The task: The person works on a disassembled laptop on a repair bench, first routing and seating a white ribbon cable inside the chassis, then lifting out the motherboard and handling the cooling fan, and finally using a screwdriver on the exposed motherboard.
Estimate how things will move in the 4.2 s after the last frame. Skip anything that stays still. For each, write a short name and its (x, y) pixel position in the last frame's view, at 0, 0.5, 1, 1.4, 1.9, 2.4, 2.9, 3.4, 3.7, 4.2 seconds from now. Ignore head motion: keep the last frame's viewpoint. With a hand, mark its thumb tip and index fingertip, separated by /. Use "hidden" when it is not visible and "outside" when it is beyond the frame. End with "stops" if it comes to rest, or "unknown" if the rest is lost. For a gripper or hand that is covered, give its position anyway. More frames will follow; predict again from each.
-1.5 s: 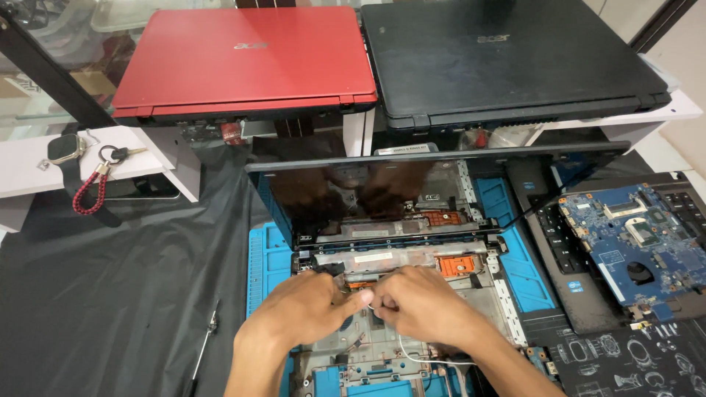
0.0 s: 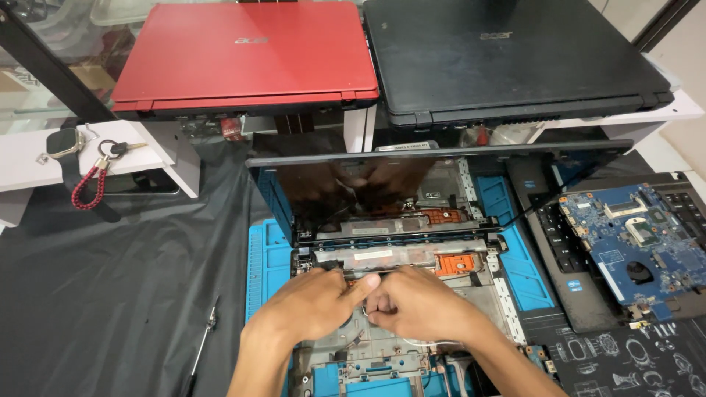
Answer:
thin white cable: (406, 340) (366, 315) (371, 320) (367, 319) (362, 317) (358, 311) (380, 334) stops
left hand: (373, 276)/(329, 315) (375, 275)/(329, 317) (375, 276)/(328, 319) (375, 276)/(328, 316) (373, 276)/(328, 315) (355, 263)/(308, 307) (362, 271)/(325, 307) (371, 275)/(326, 311) (377, 283)/(327, 318) (375, 282)/(330, 318)
right hand: (379, 320)/(385, 321) (383, 326)/(391, 327) (389, 328)/(384, 328) (390, 329)/(371, 329) (395, 339)/(380, 335) (406, 353)/(370, 319) (409, 351)/(368, 319) (413, 354)/(365, 316) stops

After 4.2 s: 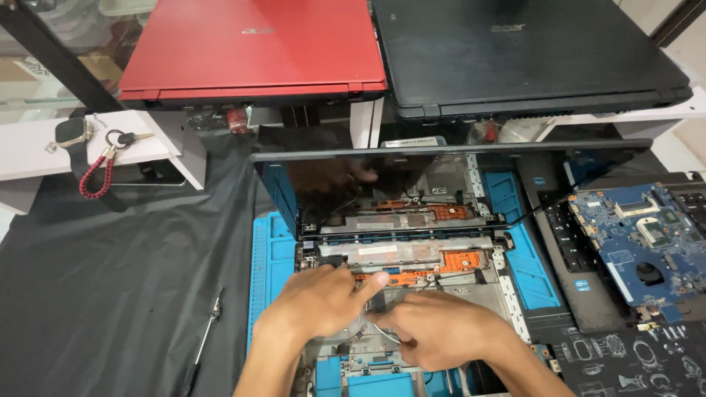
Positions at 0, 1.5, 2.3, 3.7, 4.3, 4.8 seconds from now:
thin white cable: (385, 333) (371, 342) (363, 361) (365, 355) (370, 350) (363, 355)
left hand: (381, 277)/(335, 312) (371, 268)/(330, 304) (359, 362)/(367, 355) (341, 348)/(352, 332) (345, 348)/(349, 335) (336, 350)/(342, 339)
right hand: (416, 353)/(369, 314) (402, 328)/(370, 302) (373, 319)/(368, 299) (370, 327)/(370, 302) (370, 327)/(362, 297) (367, 328)/(364, 302)

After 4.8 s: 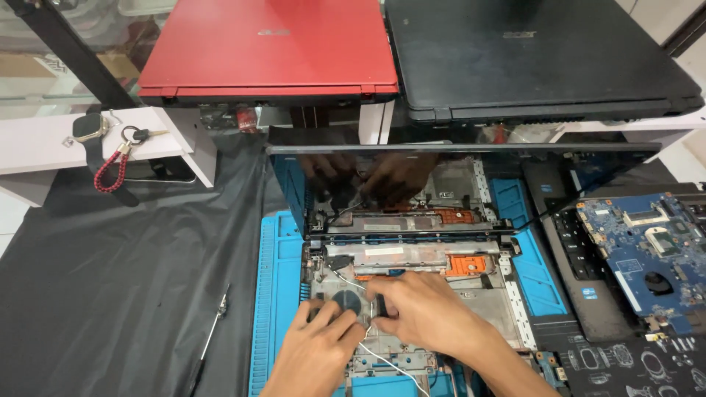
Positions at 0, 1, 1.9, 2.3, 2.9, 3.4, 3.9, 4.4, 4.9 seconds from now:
thin white cable: (372, 353) (355, 372) (366, 352) (368, 354) (348, 367) (358, 355) (347, 364) (339, 364) (345, 357)
left hand: (345, 347)/(351, 337) (344, 362)/(349, 342) (349, 347)/(354, 335) (350, 344)/(355, 329) (358, 341)/(349, 334) (343, 343)/(349, 334) (327, 350)/(341, 336) (320, 360)/(344, 344) (335, 359)/(335, 353)
right hand: (377, 326)/(374, 301) (375, 334)/(377, 329) (376, 333)/(383, 328) (376, 333)/(380, 327) (378, 334)/(383, 330) (367, 342)/(379, 327) (376, 332)/(376, 329) (372, 340)/(369, 337) (371, 343)/(364, 340)

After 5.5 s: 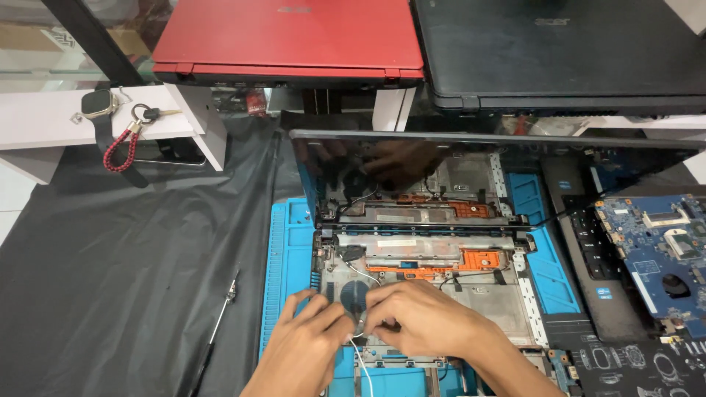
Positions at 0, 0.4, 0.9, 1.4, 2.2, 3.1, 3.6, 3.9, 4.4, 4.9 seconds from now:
thin white cable: (355, 348) (358, 347) (386, 347) (382, 356) (399, 332) (364, 341) (362, 348) (359, 354) stops
left hand: (332, 345)/(341, 337) (339, 342)/(348, 337) (367, 345)/(367, 341) (367, 367)/(361, 363) (380, 345)/(376, 339) (349, 356)/(340, 351) (350, 348)/(354, 344) (349, 354)/(356, 339) (347, 355)/(358, 336) (349, 349)/(353, 333)
right hand: (385, 334)/(377, 334) (387, 334)/(373, 335) (388, 334)/(394, 330) (386, 333)/(376, 334) (392, 337)/(387, 330) (387, 333)/(375, 332) stops

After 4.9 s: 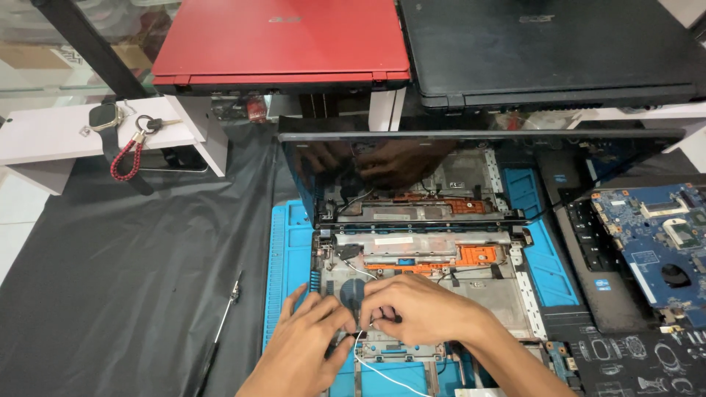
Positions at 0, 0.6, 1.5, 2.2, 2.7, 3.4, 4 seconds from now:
thin white cable: (355, 352) (353, 348) (358, 355) (351, 349) (339, 341) (353, 339) (357, 328)
left hand: (347, 347)/(350, 330) (345, 344)/(348, 333) (346, 350)/(346, 332) (356, 365)/(330, 371) (328, 350)/(321, 350) (349, 330)/(346, 323) (353, 342)/(350, 330)

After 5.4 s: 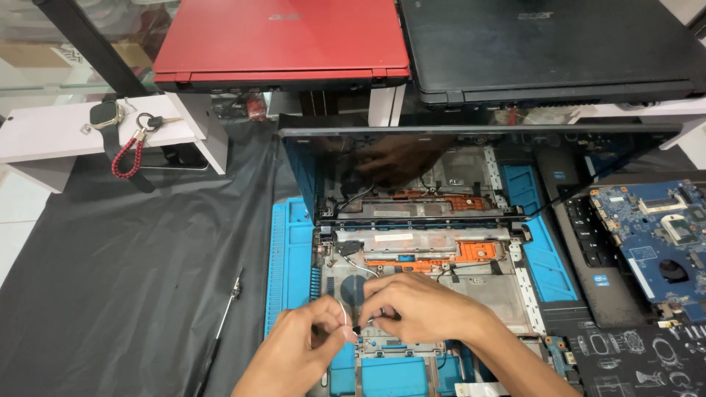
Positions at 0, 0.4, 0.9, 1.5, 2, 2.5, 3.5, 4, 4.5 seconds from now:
thin white cable: (345, 321) (345, 328) (346, 324) (352, 326) (349, 329) (350, 332) (355, 334) (351, 335) (356, 338)
left hand: (347, 333)/(344, 327) (343, 327)/(335, 321) (345, 332)/(337, 327) (346, 338)/(343, 333) (345, 341)/(343, 344) (325, 334)/(318, 318) (348, 325)/(353, 317) (342, 335)/(353, 325) (347, 334)/(353, 325)
right hand: (386, 325)/(369, 328) (383, 331)/(370, 328) (390, 369)/(397, 349) (386, 372)/(388, 365) (381, 390)/(401, 385) (381, 377)/(382, 361) unknown

